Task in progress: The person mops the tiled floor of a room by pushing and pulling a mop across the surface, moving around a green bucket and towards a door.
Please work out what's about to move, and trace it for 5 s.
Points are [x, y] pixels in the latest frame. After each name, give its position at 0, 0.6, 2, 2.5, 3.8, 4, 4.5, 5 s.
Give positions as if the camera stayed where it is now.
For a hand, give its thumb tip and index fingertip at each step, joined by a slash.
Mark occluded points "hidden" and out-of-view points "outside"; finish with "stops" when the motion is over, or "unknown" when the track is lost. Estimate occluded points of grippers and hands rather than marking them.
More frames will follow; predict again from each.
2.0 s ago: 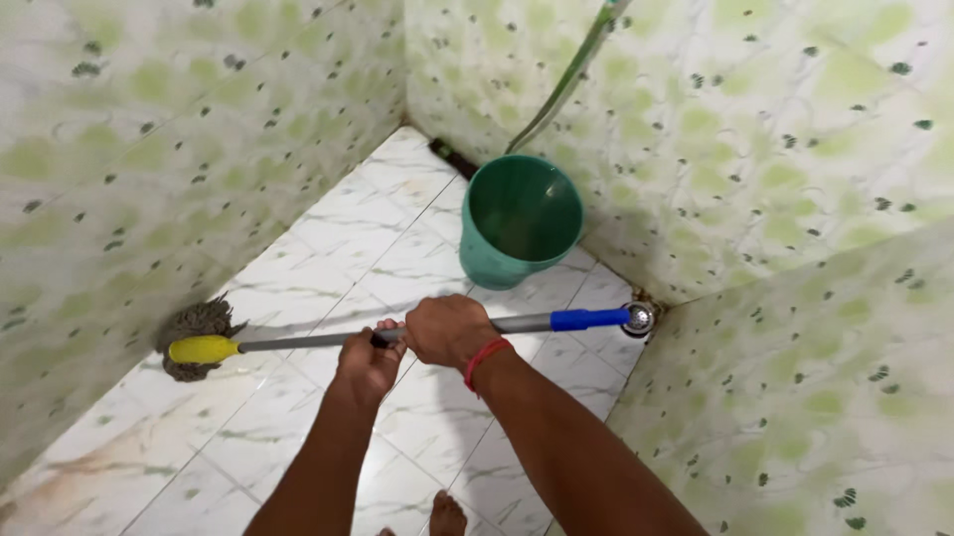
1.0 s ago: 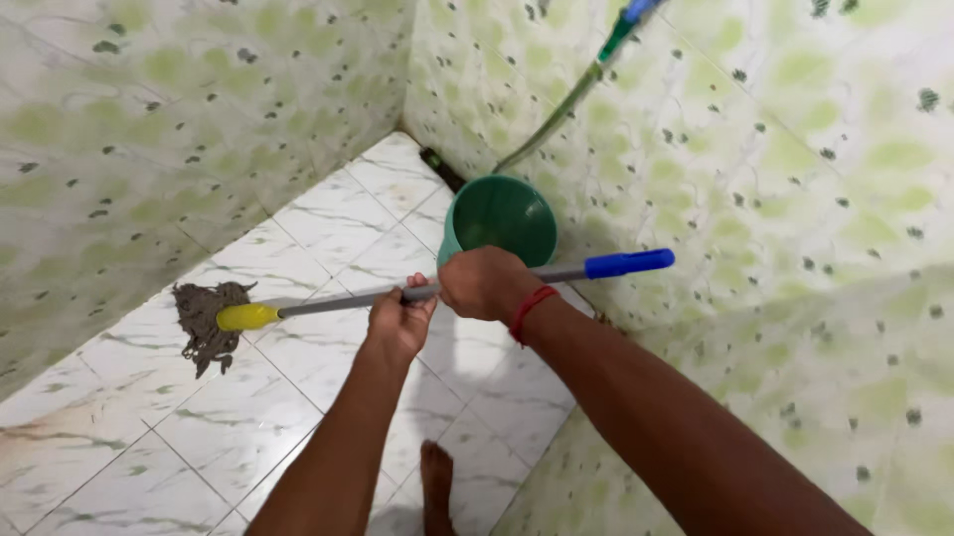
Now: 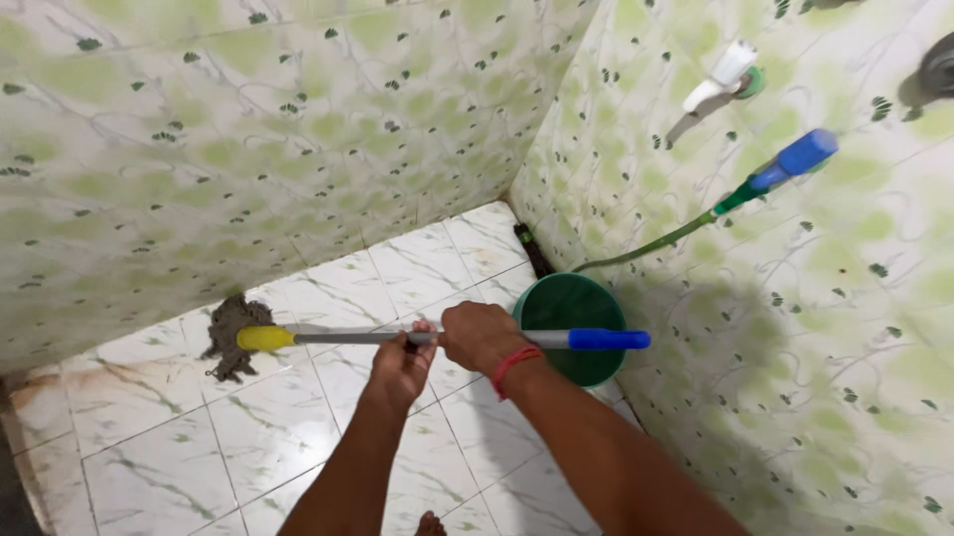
string mop with grey pole and blue grip: [400, 338] [409, 336] [206, 402] [192, 422] outside outside outside [121, 452]
left hand: [398, 333]/[415, 326] [410, 339]/[428, 326] [236, 381]/[242, 374] [202, 408]/[221, 397] outside outside outside [65, 466]/[63, 483]
right hand: [437, 344]/[456, 340] [478, 346]/[502, 358] [235, 399]/[213, 392] [217, 415]/[176, 443] outside outside outside [156, 423]/[137, 443]

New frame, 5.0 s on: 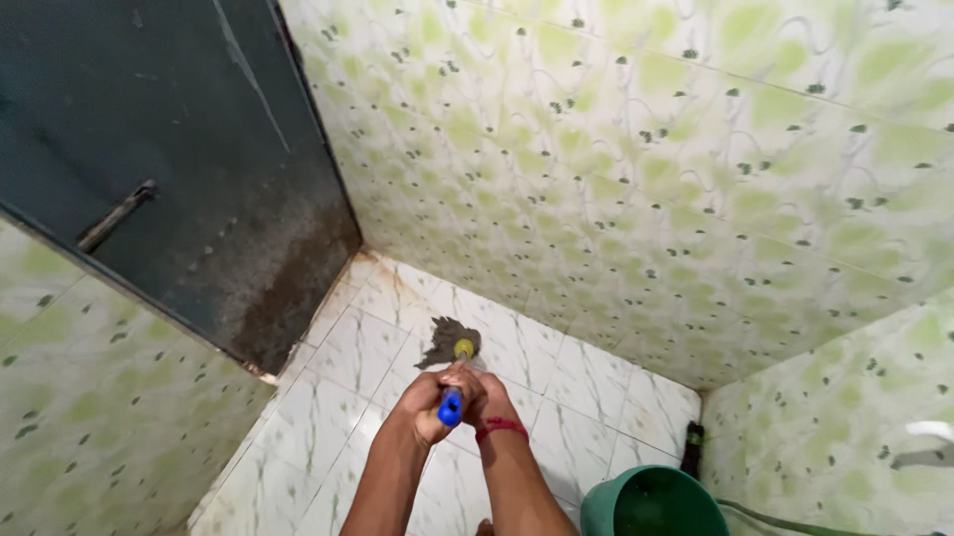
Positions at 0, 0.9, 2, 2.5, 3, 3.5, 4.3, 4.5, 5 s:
string mop with grey pole and blue grip: [458, 372] [391, 436] [312, 459] [298, 439] [255, 446] [256, 440] [293, 416] [264, 453] outside
left hand: [459, 364]/[456, 372] [373, 435]/[374, 425] [302, 466]/[308, 469] [278, 444]/[282, 443] [238, 453]/[233, 448] [260, 427]/[245, 437] [282, 425]/[277, 425] [253, 465]/[248, 463] outside
right hand: [463, 367]/[449, 367] [383, 427]/[381, 429] [314, 473]/[315, 471] [299, 435]/[300, 439] [252, 448]/[254, 452] [257, 443]/[262, 440] [289, 423]/[290, 423] [263, 458]/[264, 459] outside

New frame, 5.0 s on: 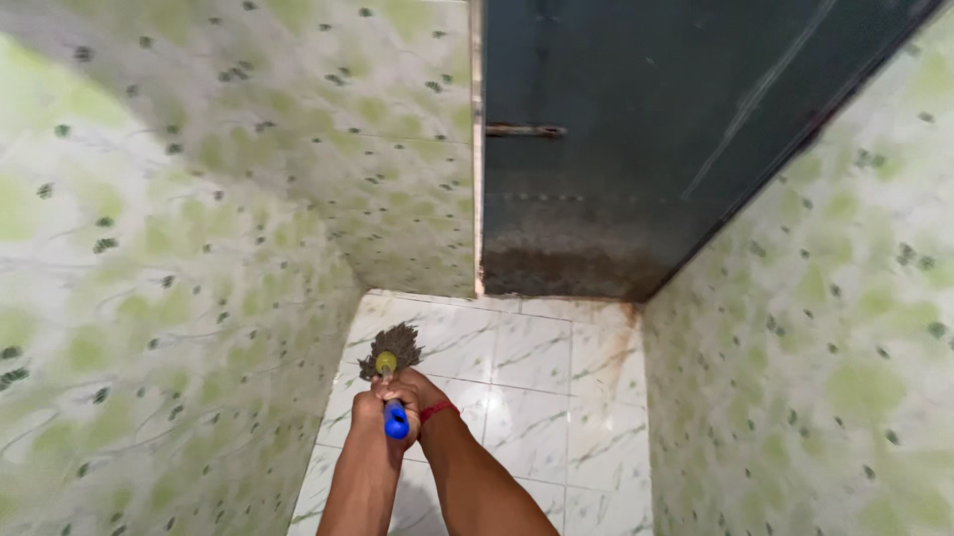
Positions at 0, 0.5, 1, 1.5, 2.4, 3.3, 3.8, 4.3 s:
string mop with grey pole and blue grip: [389, 384] [354, 410] [352, 419] [357, 445] [370, 479] outside outside outside
left hand: [391, 361]/[391, 358] [349, 397]/[335, 399] [346, 402]/[338, 409] [357, 432]/[357, 438] [369, 492]/[366, 493] outside outside outside
right hand: [386, 382]/[381, 381] [344, 408]/[339, 410] [350, 419]/[344, 422] [360, 437]/[359, 443] [366, 486]/[362, 494] outside [336, 532]/outside outside

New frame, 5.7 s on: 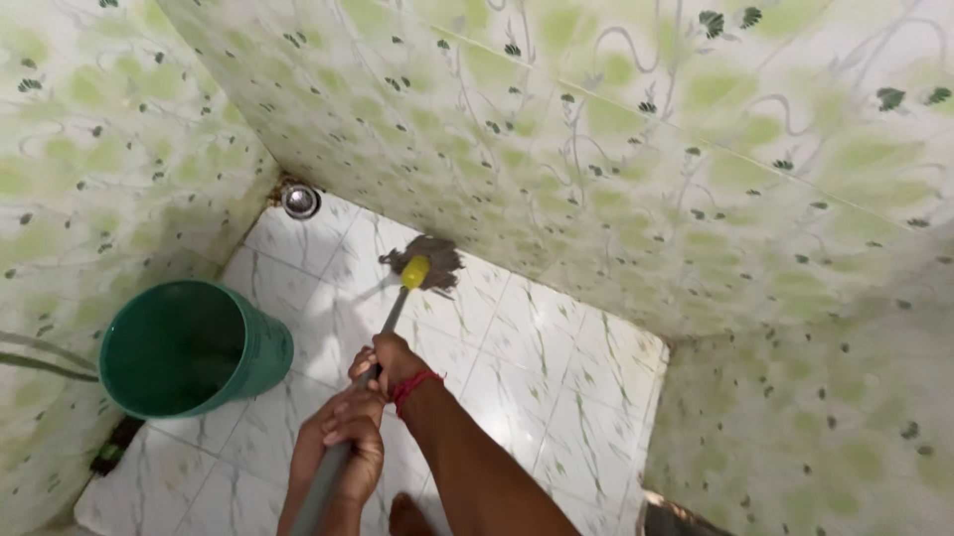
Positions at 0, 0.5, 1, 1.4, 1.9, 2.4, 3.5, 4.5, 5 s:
string mop with grey pole and blue grip: [376, 365] [440, 357] [479, 366] [401, 368] [380, 372] [432, 387] [435, 441] [418, 440] [441, 434]
left hand: [354, 390]/[367, 372] [437, 373]/[452, 375] [466, 389]/[489, 384] [389, 424]/[407, 413] [372, 425]/[389, 414] [438, 444]/[450, 433] [453, 522]/[468, 500] [408, 484]/[414, 479] [396, 394]/[418, 393]
right hand: [373, 347]/[376, 348] [432, 321]/[437, 336] [469, 336]/[468, 344] [398, 354]/[391, 368] [376, 351]/[372, 368] [428, 364]/[420, 381] [431, 435]/[424, 448] [393, 400]/[391, 417] [423, 399]/[414, 416]

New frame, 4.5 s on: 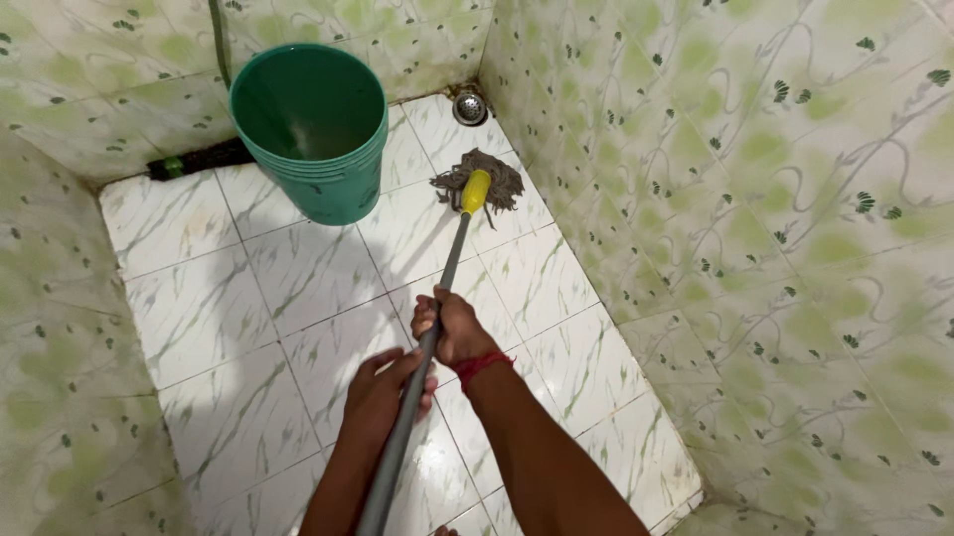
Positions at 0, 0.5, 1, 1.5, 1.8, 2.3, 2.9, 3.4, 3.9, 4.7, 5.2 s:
string mop with grey pole and blue grip: [429, 339] [473, 338] [591, 380] [597, 363] [617, 364] [598, 352] [603, 369] [688, 397] [657, 399] [685, 430] [678, 428]
left hand: [414, 351]/[414, 358] [457, 272]/[475, 288] [570, 339]/[577, 350] [571, 332]/[583, 343] [591, 345]/[604, 354] [570, 325]/[582, 335] [576, 341]/[590, 352] [656, 371]/[665, 375] [627, 372]/[639, 383] [653, 397]/[663, 412] [647, 396]/[661, 411]
right hand: [437, 286]/[424, 298] [488, 287]/[472, 293] [612, 396]/[604, 415] [625, 378]/[631, 420] [656, 396]/[686, 446] [626, 382]/[631, 407] [645, 395]/[657, 415] [733, 429]/[754, 460] [703, 431]/[731, 463] [730, 467]/[757, 504] [727, 467]/[758, 499]

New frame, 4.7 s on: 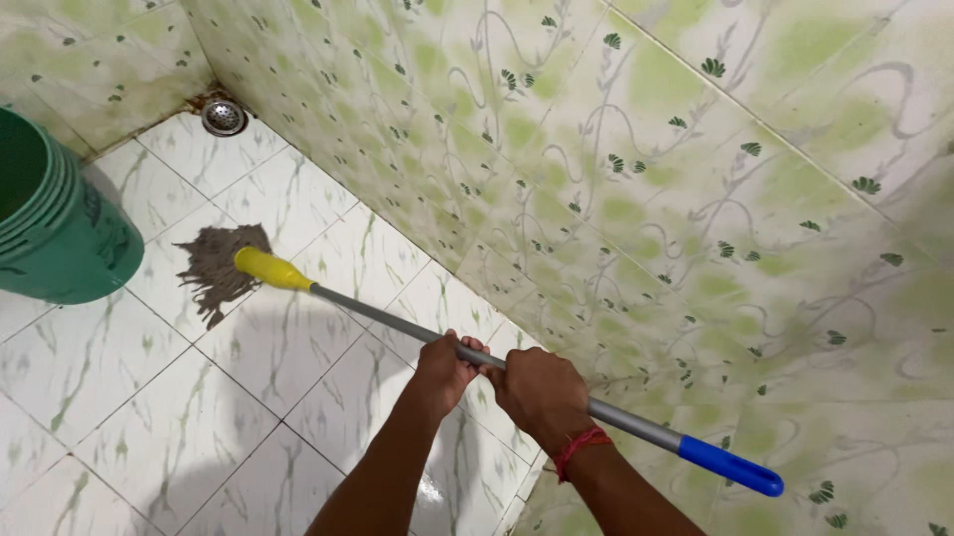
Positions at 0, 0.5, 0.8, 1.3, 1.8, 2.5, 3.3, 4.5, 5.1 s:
string mop with grey pole and blue grip: [465, 353] [463, 353] [395, 368] [241, 393] [220, 392] [228, 386] [300, 350] [178, 382] [408, 347]
left hand: [450, 333]/[460, 343] [448, 333]/[461, 342] [390, 355]/[399, 358] [228, 382]/[243, 384] [220, 377]/[229, 378] [231, 373]/[234, 375] [313, 340]/[318, 336] [196, 363]/[211, 367] [408, 329]/[420, 337]
right hand: [483, 372]/[520, 392] [486, 372]/[523, 387] [422, 383]/[460, 385] [263, 409]/[290, 409] [244, 402]/[272, 403] [238, 402]/[273, 402] [313, 357]/[359, 356] [194, 389]/[238, 384] [432, 362]/[468, 370]

